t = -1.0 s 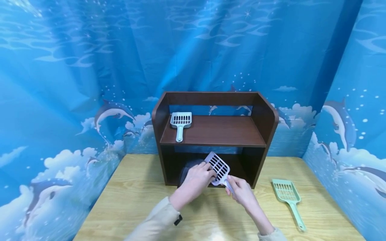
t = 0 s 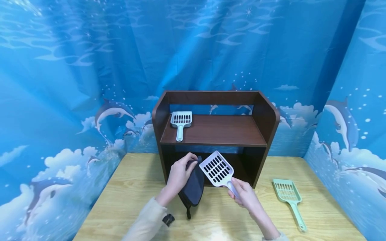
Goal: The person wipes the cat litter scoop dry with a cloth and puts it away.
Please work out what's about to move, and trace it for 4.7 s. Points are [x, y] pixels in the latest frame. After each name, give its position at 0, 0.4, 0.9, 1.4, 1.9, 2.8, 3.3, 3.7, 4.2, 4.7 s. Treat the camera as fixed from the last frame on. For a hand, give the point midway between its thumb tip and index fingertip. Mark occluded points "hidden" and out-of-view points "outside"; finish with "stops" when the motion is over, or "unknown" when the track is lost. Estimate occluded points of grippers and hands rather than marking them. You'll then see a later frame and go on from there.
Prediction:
lavender litter scoop: [221, 174] [214, 179] [215, 178] [210, 183] [214, 180] [203, 197] [202, 200] [208, 197] [210, 189] [216, 181]
dark gray cloth: [193, 185] [194, 189] [193, 191] [191, 190] [192, 192] [210, 181] [212, 184] [185, 189] [190, 185] [195, 190]
left hand: [197, 161] [197, 158] [196, 163] [199, 157] [195, 163] [213, 176] [214, 180] [203, 173] [197, 162] [196, 165]
right hand: [228, 183] [221, 187] [223, 185] [219, 191] [222, 188] [215, 199] [215, 202] [221, 201] [221, 195] [225, 189]

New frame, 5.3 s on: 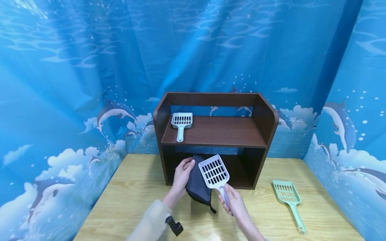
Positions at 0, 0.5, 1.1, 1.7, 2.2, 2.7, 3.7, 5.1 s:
lavender litter scoop: [216, 177] [216, 174] [214, 176] [205, 189] [208, 183] [218, 177] [222, 132] [208, 125]
dark gray cloth: [197, 183] [203, 187] [202, 187] [189, 191] [192, 188] [195, 189] [193, 189] [191, 188]
left hand: [194, 160] [198, 164] [196, 161] [198, 162] [196, 162] [195, 165] [193, 168] [191, 168]
right hand: [222, 187] [218, 185] [217, 188] [212, 200] [215, 193] [224, 187] [228, 144] [213, 129]

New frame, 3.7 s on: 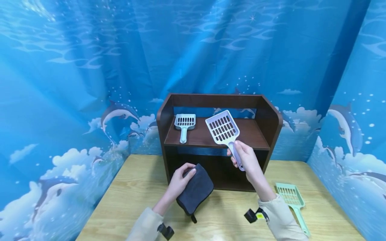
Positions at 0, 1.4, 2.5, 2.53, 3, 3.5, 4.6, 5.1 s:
lavender litter scoop: [225, 133] [211, 126] stops
green litter scoop: [292, 201] [292, 201] [292, 201] [292, 201] [292, 201] [292, 200] [282, 202] [258, 202]
right hand: [232, 145] [216, 130] [282, 170] [284, 172] [300, 196] [299, 209] [286, 213] [261, 214]

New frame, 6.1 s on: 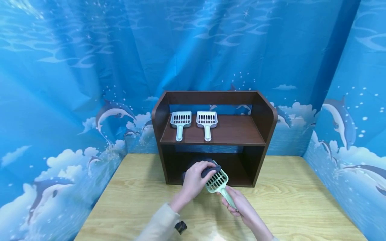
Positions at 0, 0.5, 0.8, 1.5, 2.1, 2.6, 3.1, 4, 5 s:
green litter scoop: [219, 185] [218, 185] [214, 187] [220, 179] [218, 180] [217, 178] [218, 177] [219, 177] [213, 178]
dark gray cloth: [207, 169] [195, 170] [182, 178] [200, 166] [196, 167] [195, 167] [180, 169] [193, 191] [194, 188]
left hand: [215, 169] [218, 178] [208, 168] [214, 184] [211, 185] [212, 183] [206, 170] [207, 168] [198, 159]

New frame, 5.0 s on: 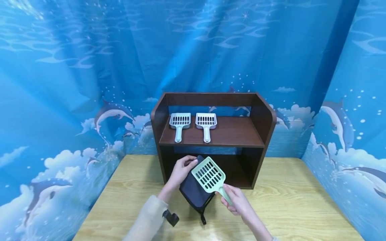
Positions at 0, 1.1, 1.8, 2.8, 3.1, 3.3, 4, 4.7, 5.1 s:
green litter scoop: [212, 179] [207, 184] [208, 184] [202, 197] [208, 194] [209, 193] [204, 194] [214, 184] [225, 173]
dark gray cloth: [193, 189] [188, 189] [187, 193] [213, 182] [187, 186] [185, 186] [210, 179] [194, 187] [200, 187]
left hand: [197, 160] [196, 158] [194, 163] [215, 180] [204, 171] [202, 169] [212, 172] [199, 162] [196, 165]
right hand: [219, 190] [215, 193] [216, 191] [213, 200] [220, 198] [221, 198] [216, 197] [226, 189] [232, 183]

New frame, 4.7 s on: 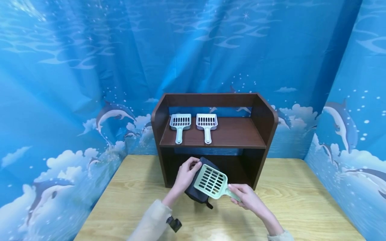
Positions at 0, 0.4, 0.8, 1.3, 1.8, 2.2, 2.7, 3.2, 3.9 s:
green litter scoop: [215, 185] [226, 174] [220, 178] [221, 171] [219, 179] [208, 191] [209, 189] [215, 181] [207, 196]
dark gray cloth: [195, 187] [201, 187] [203, 185] [212, 191] [202, 184] [207, 170] [206, 169] [197, 191] [208, 177]
left hand: [200, 163] [197, 166] [198, 163] [205, 172] [196, 163] [200, 162] [199, 162] [196, 167] [207, 169]
right hand: [227, 190] [233, 184] [225, 188] [224, 183] [223, 191] [216, 201] [218, 197] [224, 191] [218, 202]

